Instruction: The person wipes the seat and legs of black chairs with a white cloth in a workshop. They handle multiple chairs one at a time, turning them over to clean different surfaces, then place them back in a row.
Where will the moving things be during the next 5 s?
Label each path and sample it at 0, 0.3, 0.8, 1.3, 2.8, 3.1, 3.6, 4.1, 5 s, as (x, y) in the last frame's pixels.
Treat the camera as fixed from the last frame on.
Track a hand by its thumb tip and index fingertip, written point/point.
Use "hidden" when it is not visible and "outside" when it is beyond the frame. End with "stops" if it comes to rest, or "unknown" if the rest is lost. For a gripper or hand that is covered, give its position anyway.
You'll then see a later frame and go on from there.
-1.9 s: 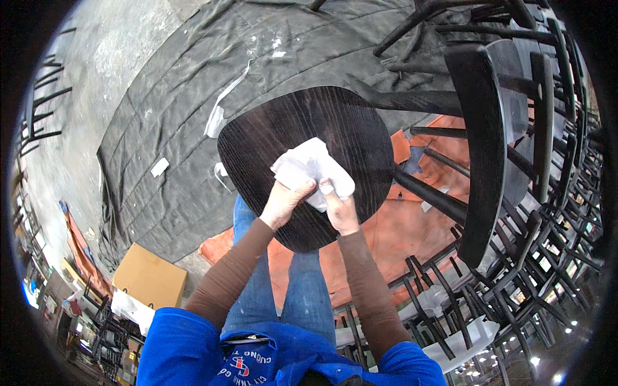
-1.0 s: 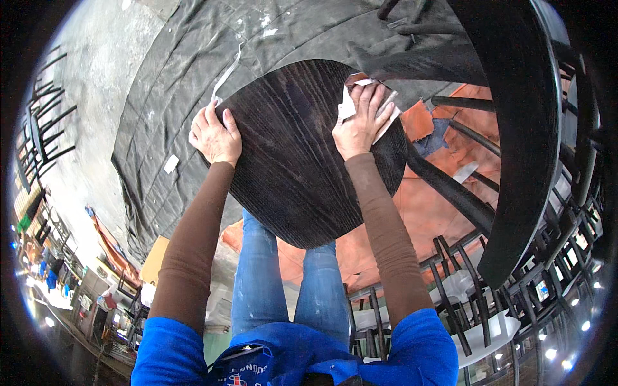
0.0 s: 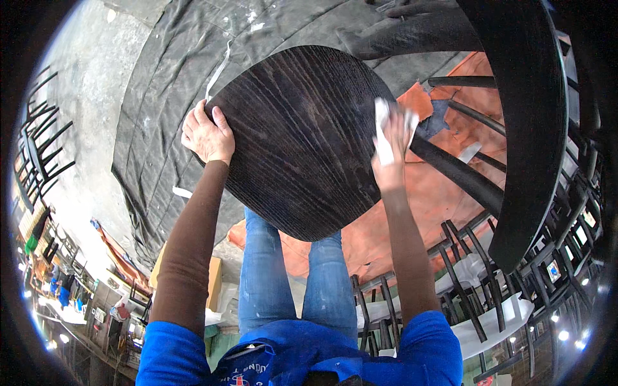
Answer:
white cloth: (394, 129) (366, 81) (344, 82) (315, 68) (374, 151) (304, 42) (334, 67) (378, 87) (366, 184)
right hand: (382, 143)/(386, 118) (358, 105)/(359, 83) (346, 104)/(340, 78) (310, 94)/(299, 68) (356, 160)/(360, 133) (294, 61)/(291, 34) (324, 89)/(322, 59) (364, 104)/(371, 77) (350, 195)/(354, 173)

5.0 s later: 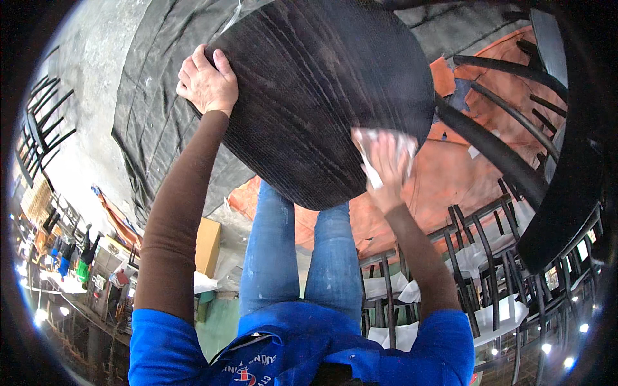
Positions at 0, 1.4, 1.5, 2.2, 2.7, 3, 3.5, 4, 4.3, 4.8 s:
white cloth: (384, 153) (321, 104) (300, 75) (307, 30) (380, 136) (306, 9) (262, 62) (348, 183) (220, 50) (279, 112)
black wooden chair: (319, 96) (303, 109) (303, 110) (304, 104) (305, 102) (300, 103) (304, 101) stops
left hand: (219, 51)/(200, 45) (193, 91)/(197, 94) (192, 90)/(197, 93) (199, 88)/(198, 85) (199, 90)/(204, 94) (194, 89)/(200, 92) (195, 89)/(201, 91) (199, 91)/(199, 85) (197, 87)/(201, 80) (200, 87)/(215, 77)
right hand: (364, 163)/(372, 139) (317, 134)/(307, 108) (297, 102)/(283, 76) (306, 65)/(294, 33) (365, 146)/(359, 115) (302, 35)/(292, 5) (256, 95)/(249, 66) (333, 191)/(326, 167) (217, 76)/(206, 51) (272, 135)/(259, 110)

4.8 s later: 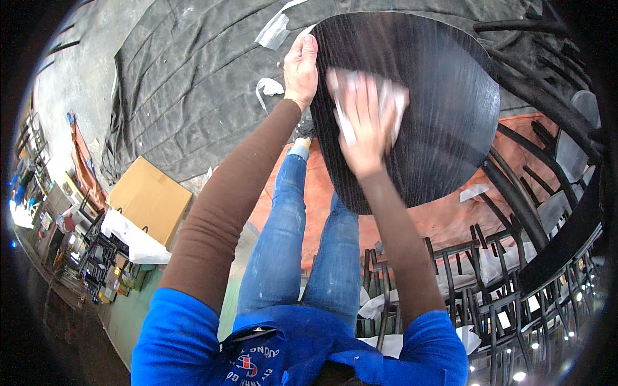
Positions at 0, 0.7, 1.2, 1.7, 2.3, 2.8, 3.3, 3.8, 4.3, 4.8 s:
white cloth: (368, 104) (347, 67) (354, 197) (350, 168) (328, 120) (305, 84) (347, 175) (363, 213) (330, 57) (347, 57)
left hand: (310, 35)/(320, 36) (287, 31)/(324, 32) (243, 105)/(266, 107) (256, 100)/(277, 101) (260, 142)/(272, 144) (279, 146)/(290, 147) (276, 145)/(286, 146) (273, 123)/(295, 121) (300, 120)/(320, 117) (299, 126)/(308, 122)
right hand: (347, 122)/(350, 93) (323, 96)/(327, 66) (331, 199)/(342, 174) (332, 178)/(340, 152) (311, 139)/(316, 110) (290, 110)/(294, 78) (328, 186)/(334, 162) (345, 217)/(351, 196) (315, 89)/(314, 55) (334, 89)/(334, 54)

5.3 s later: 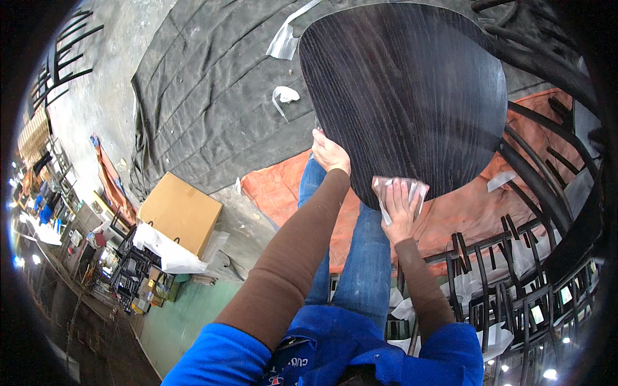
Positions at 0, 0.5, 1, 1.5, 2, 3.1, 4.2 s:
white cloth: (399, 196) (380, 101) (380, 12) (428, 173) (446, 133) (464, 91) (490, 93)
left hand: (310, 130)/(319, 128) (301, 127)/(312, 126) (296, 128)/(306, 129) (299, 130)/(309, 131) (298, 131)/(307, 131) (298, 129)/(307, 129) (302, 129)/(313, 129)
right hand: (385, 200)/(387, 175) (366, 124)/(371, 95) (349, 28)/(368, 1) (406, 171)/(421, 148) (421, 139)/(439, 114) (444, 84)/(462, 62) (472, 87)/(495, 76)

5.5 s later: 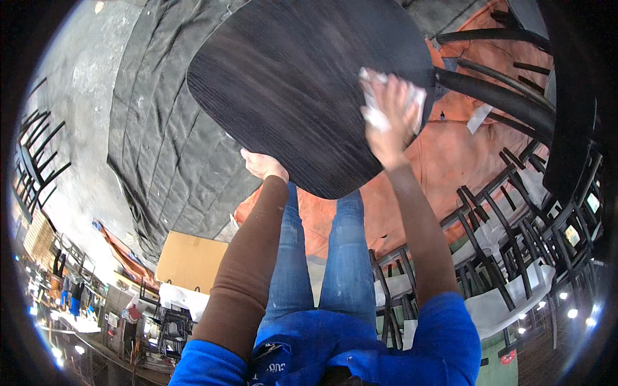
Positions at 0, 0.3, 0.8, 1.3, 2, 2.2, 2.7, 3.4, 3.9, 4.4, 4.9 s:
white cloth: (392, 100) (355, 59) (351, 30) (409, 108) (423, 138) (417, 117) (424, 138) (368, 95) (385, 135) (310, 95) (246, 57)
black wooden chair: (313, 89) (316, 89) (316, 90) (315, 87) (327, 88) (324, 88) (327, 88) (324, 88) (323, 91) (317, 92) (316, 96)
left hand: (239, 150)/(253, 143) (236, 149)/(251, 144) (235, 149)/(250, 144) (237, 149)/(251, 144) (234, 144)/(247, 134) (229, 147)/(241, 141) (225, 147)/(238, 141) (228, 146)/(241, 139) (233, 149)/(246, 143) (235, 150)/(249, 141) (241, 148)/(256, 141)
right hand: (369, 105)/(381, 76) (335, 77)/(341, 46) (334, 53)/(339, 25) (394, 111)/(402, 88) (407, 135)/(410, 109) (404, 136)/(410, 111) (403, 136)/(416, 112) (349, 109)/(347, 86) (361, 143)/(361, 118) (288, 121)/(281, 91) (226, 72)/(212, 47)

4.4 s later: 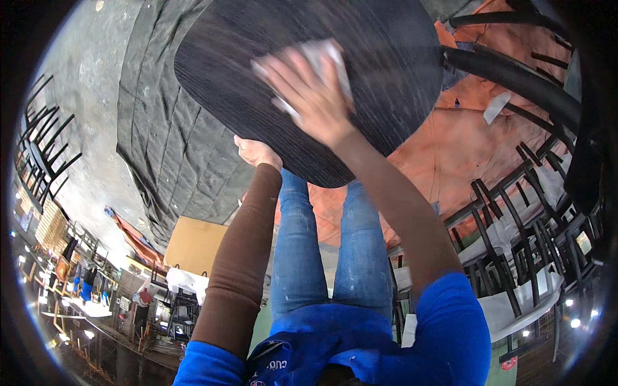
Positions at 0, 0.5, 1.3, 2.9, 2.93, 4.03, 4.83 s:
white cloth: (305, 77) (235, 41) (218, 85) (450, 247) (446, 247) (415, 219) (399, 233)
black wooden chair: (311, 73) (308, 78) (301, 89) (319, 72) (318, 71) (314, 66) (317, 63)
left hand: (233, 136)/(250, 127) (240, 135)/(257, 126) (255, 151)/(274, 143) (374, 120)/(389, 111) (382, 113)/(396, 104) (249, 103)/(245, 107) (215, 76)/(215, 77)
right hand: (284, 105)/(273, 74) (216, 58)/(199, 35) (204, 98)/(183, 78) (450, 243)/(454, 230) (446, 246)/(450, 233) (413, 220)/(415, 202) (393, 210)/(396, 199)

